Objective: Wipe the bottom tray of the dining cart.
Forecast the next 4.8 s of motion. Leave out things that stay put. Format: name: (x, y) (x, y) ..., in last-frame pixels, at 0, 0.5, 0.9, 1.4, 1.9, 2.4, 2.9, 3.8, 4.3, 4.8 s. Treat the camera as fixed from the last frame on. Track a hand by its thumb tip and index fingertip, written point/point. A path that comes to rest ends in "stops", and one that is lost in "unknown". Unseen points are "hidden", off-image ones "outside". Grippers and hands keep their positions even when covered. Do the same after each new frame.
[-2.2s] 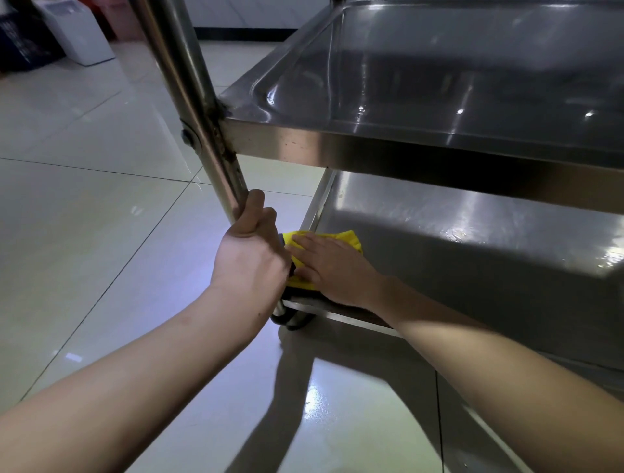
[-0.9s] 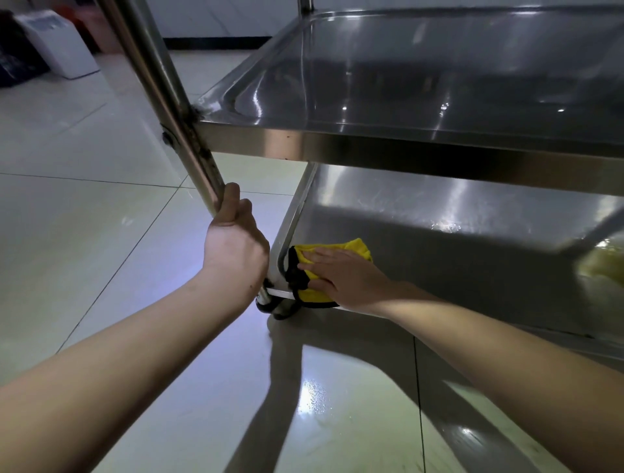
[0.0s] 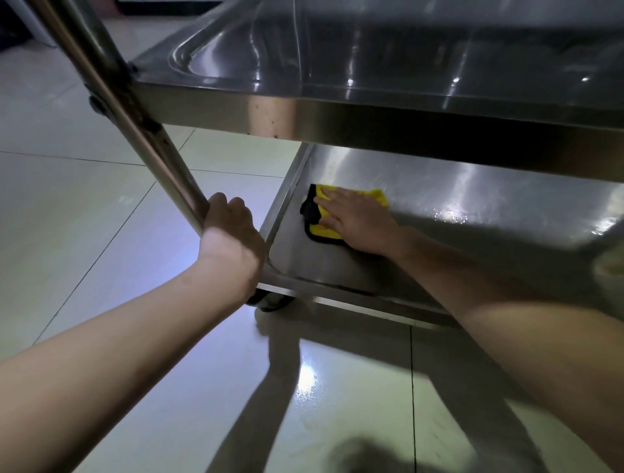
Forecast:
yellow cleaning cloth with black trim: (343, 213) (352, 206) (349, 256) (363, 214) (360, 230) (357, 269) (416, 284) (328, 266) (294, 261) (384, 288)
left hand: (239, 254)/(235, 248) (240, 243)/(235, 242) (242, 250)/(236, 246) (240, 246)/(236, 247) (237, 252)/(236, 249) (241, 250)/(236, 247) (240, 250)/(236, 249) (224, 254)/(226, 252) (227, 250)/(224, 252) (220, 250)/(218, 253)
right hand: (322, 217)/(317, 195) (329, 208)/(326, 190) (328, 266)/(317, 245) (342, 217)/(337, 195) (338, 234)/(333, 215) (335, 281)/(324, 262) (397, 294)/(379, 267) (303, 275)/(295, 257) (262, 271)/(257, 250) (358, 301)/(347, 274)

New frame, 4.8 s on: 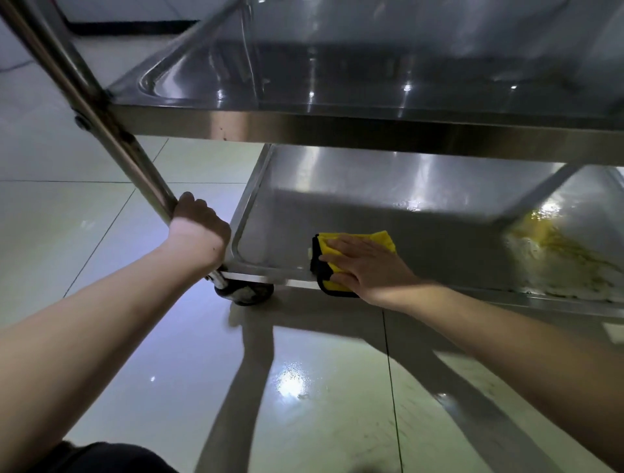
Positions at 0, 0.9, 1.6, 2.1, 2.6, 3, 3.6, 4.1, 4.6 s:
yellow cleaning cloth with black trim: (352, 261) (408, 266) (424, 268) (421, 243) (409, 210) (421, 256) (388, 207) (370, 222) (420, 254)
left hand: (208, 242)/(208, 242) (293, 242)/(284, 239) (372, 285)/(365, 283) (367, 285)/(353, 291) (357, 296)/(352, 293) (353, 293)/(358, 285) (350, 296)/(354, 289) (348, 306)/(347, 291) (361, 288)/(347, 292)
right hand: (332, 272)/(321, 255) (390, 276)/(371, 259) (411, 279)/(396, 255) (405, 250)/(389, 229) (388, 220)/(385, 197) (407, 264)/(390, 240) (370, 210)/(364, 193) (356, 229)/(344, 214) (412, 262)/(391, 244)

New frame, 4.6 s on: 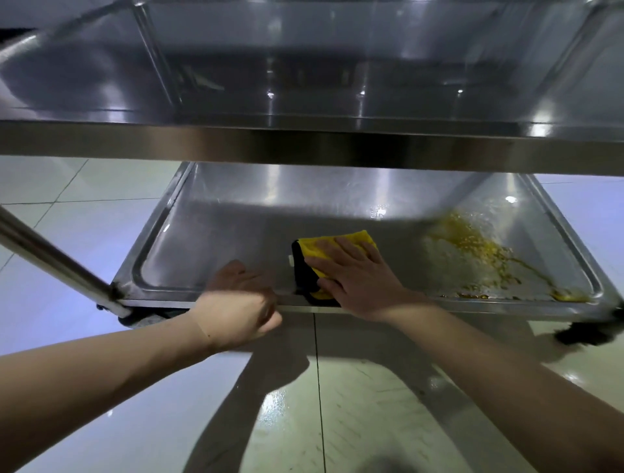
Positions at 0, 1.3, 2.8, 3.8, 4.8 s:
yellow cleaning cloth with black trim: (334, 266) (368, 259) (416, 278) (400, 219) (422, 274)
left hand: (267, 309)/(251, 315) (289, 315)/(281, 307) (314, 301)/(301, 304) (342, 318)/(342, 313) (333, 334)/(344, 312)
right hand: (322, 276)/(307, 257) (353, 264)/(341, 242) (387, 283)/(375, 266) (377, 218)/(375, 198) (396, 278)/(389, 252)

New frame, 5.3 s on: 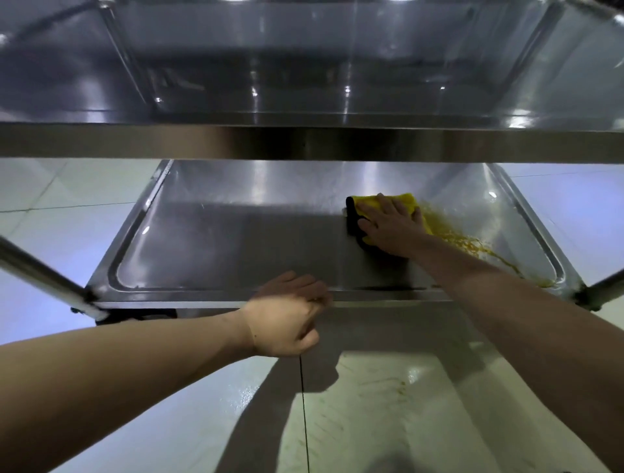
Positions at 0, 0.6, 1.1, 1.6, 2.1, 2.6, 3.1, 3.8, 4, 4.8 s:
yellow cleaning cloth with black trim: (385, 220) (391, 237) (393, 261) (397, 239) (416, 235) (404, 239) (405, 237) (420, 256) (420, 256) (408, 212)
left hand: (311, 333)/(318, 309) (305, 329)/(322, 300) (314, 308)/(318, 306) (326, 302)/(321, 304) (402, 249)/(405, 248) (409, 234)/(407, 225) (417, 241)/(417, 225) (431, 264)/(438, 244) (433, 263)/(438, 246) (425, 212)/(424, 202)
right hand: (364, 225)/(361, 202) (365, 239)/(360, 214) (365, 264)/(361, 238) (372, 242)/(368, 219) (434, 270)/(428, 263) (486, 315)/(481, 326) (496, 300)/(478, 309) (509, 302)/(508, 307) (516, 313)/(517, 300) (513, 336)/(510, 298)

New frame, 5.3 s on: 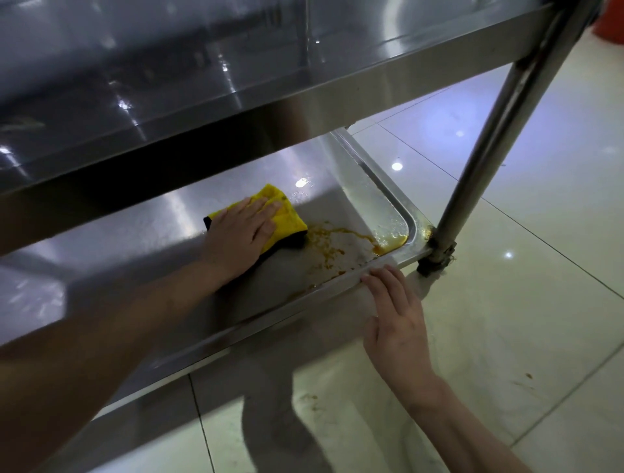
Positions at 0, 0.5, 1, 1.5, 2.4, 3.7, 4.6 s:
yellow cleaning cloth with black trim: (259, 222) (282, 266) (254, 266) (264, 209) (306, 255) (325, 237) (326, 250)
left hand: (271, 221)/(274, 203) (296, 277)/(297, 243) (264, 269)/(268, 237) (280, 204)/(274, 184) (320, 259)/(320, 229) (339, 236)/(338, 211) (339, 256)/(340, 228)
right hand: (384, 319)/(367, 276) (384, 313)/(369, 277) (388, 319)/(369, 279) (385, 314)/(368, 280) (383, 320)/(367, 276) (385, 315)/(367, 279) (469, 226)/(479, 214)

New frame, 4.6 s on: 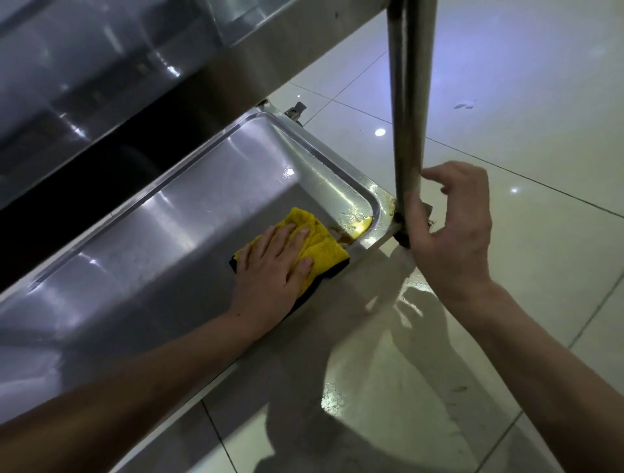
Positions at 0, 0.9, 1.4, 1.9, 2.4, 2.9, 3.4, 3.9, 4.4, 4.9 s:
yellow cleaning cloth with black trim: (293, 254) (306, 178) (346, 228) (337, 211) (295, 166) (345, 228) (350, 253) (354, 250) (324, 251) (304, 182)
left hand: (306, 257)/(303, 227) (318, 172)/(308, 154) (364, 230)/(365, 205) (350, 210)/(351, 184) (306, 157)/(297, 144) (361, 229)/(362, 203) (367, 257)/(371, 222) (369, 260)/(372, 225) (338, 248)/(342, 218) (314, 174)/(305, 162)
right hand: (422, 193)/(429, 179) (397, 155)/(419, 121) (396, 156)/(420, 122) (398, 153)/(420, 123) (398, 158)/(420, 124) (397, 159)/(421, 124) (395, 159)/(417, 123) stops

